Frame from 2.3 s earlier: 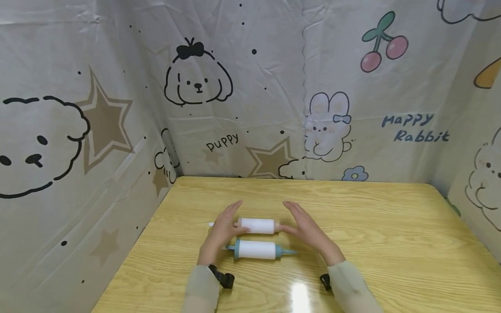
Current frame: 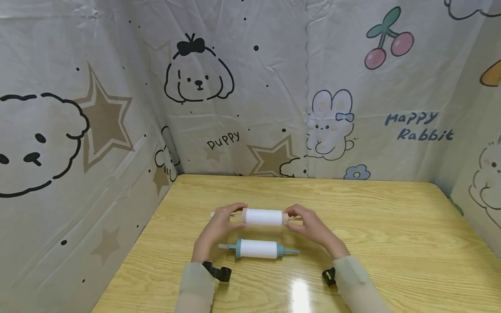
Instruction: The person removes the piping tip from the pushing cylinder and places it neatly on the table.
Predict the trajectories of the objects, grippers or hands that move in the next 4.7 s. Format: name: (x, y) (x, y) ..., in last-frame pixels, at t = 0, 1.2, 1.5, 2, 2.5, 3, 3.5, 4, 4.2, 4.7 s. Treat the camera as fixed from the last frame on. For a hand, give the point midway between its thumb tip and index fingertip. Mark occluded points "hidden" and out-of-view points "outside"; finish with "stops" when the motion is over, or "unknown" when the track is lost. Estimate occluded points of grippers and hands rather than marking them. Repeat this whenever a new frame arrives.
white piping cylinder with pink plunger: (263, 217) (300, 222) (305, 223) (306, 223) (306, 222) (306, 222) (303, 221) stops
pink screw ring: (285, 218) (322, 223) (327, 225) (328, 225) (327, 224) (326, 223) (324, 224) stops
pink piping tip: (294, 218) (331, 224) (337, 226) (338, 226) (336, 226) stops
left hand: (248, 213) (282, 217) (287, 218) (287, 218) unknown
right hand: (282, 217) (317, 222) (322, 223) (323, 223) (326, 219) (323, 224) (320, 223) (320, 219) (324, 219) (319, 224)

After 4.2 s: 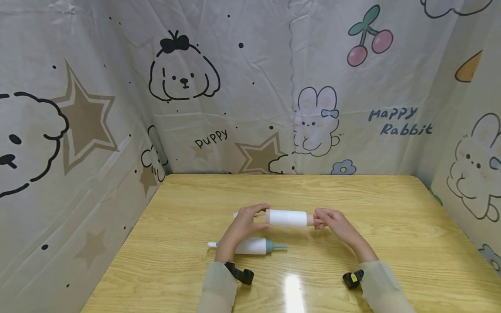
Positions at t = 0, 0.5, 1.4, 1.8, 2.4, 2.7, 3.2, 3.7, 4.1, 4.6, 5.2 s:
white piping cylinder with pink plunger: (287, 218) (287, 219) (286, 219) (285, 219) (285, 218) (285, 218) (285, 218) (284, 218) (283, 217) (281, 222) (278, 224)

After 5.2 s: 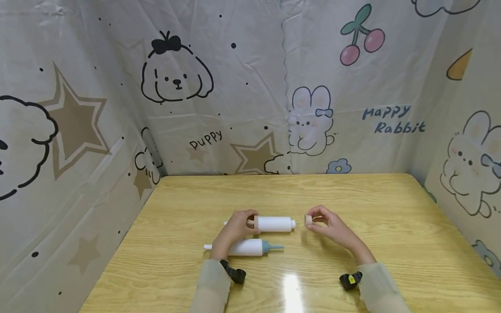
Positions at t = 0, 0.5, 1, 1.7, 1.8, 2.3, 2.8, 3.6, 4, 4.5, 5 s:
pink screw ring: (308, 221) (308, 221) (305, 220) (294, 225) (293, 225) (291, 225) (292, 225) (290, 227) (290, 226) (288, 223) (291, 221)
pink piping tip: (317, 220) (317, 220) (314, 219) (302, 226) (301, 226) (300, 226) (298, 226) (284, 227) (282, 227) (280, 223) (281, 221)
left hand: (260, 221) (259, 219) (270, 211) (287, 224) (287, 224) (286, 225) (283, 222) (284, 226) (284, 226) (282, 223) (281, 220)
right hand: (305, 219) (304, 219) (302, 219) (291, 225) (290, 225) (292, 222) (298, 228) (293, 228) (293, 228) (290, 221) (288, 220)

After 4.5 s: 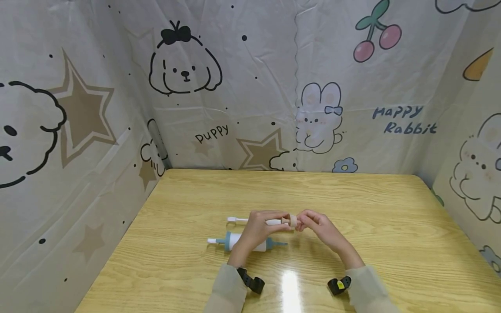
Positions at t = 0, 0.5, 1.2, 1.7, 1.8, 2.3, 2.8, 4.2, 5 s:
pink screw ring: (294, 221) (296, 219) (314, 217) (331, 218) (334, 218) (346, 219) (350, 219) (350, 229) (351, 229)
pink piping tip: (286, 221) (287, 219) (290, 215) (301, 218) (304, 218) (315, 218) (319, 218) (328, 225) (328, 230)
left hand: (288, 220) (287, 218) (287, 215) (298, 215) (301, 216) (311, 217) (316, 216) (325, 222) (323, 226)
right hand: (296, 219) (294, 218) (310, 216) (327, 217) (330, 217) (341, 218) (345, 217) (344, 227) (345, 227)

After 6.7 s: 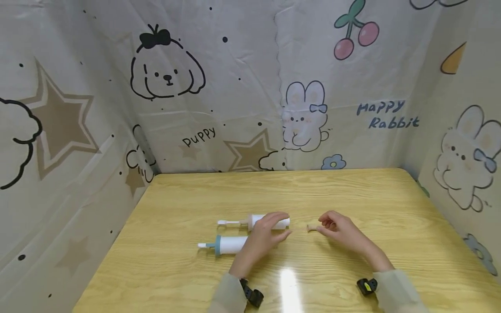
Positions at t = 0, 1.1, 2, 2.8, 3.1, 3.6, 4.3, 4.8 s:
white piping cylinder with blue plunger: (233, 245) (237, 244) (239, 242) (274, 241) (286, 243) stops
blue piping tip with screw ring: hidden (264, 244) (268, 240) (306, 242) (318, 243) stops
left hand: (289, 221) (223, 237) (221, 240) (254, 238) (264, 241) stops
right hand: (316, 223) (261, 242) (261, 240) (297, 240) (308, 242) (309, 235) stops

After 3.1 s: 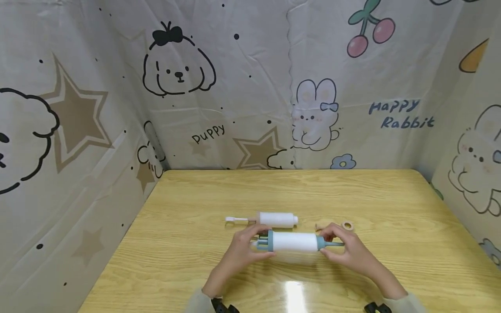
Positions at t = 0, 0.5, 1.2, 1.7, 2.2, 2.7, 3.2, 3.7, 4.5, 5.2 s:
blue piping tip with screw ring: (326, 243) (324, 242) (324, 242) (324, 242) (321, 241) (321, 241) (316, 242) (320, 242) stops

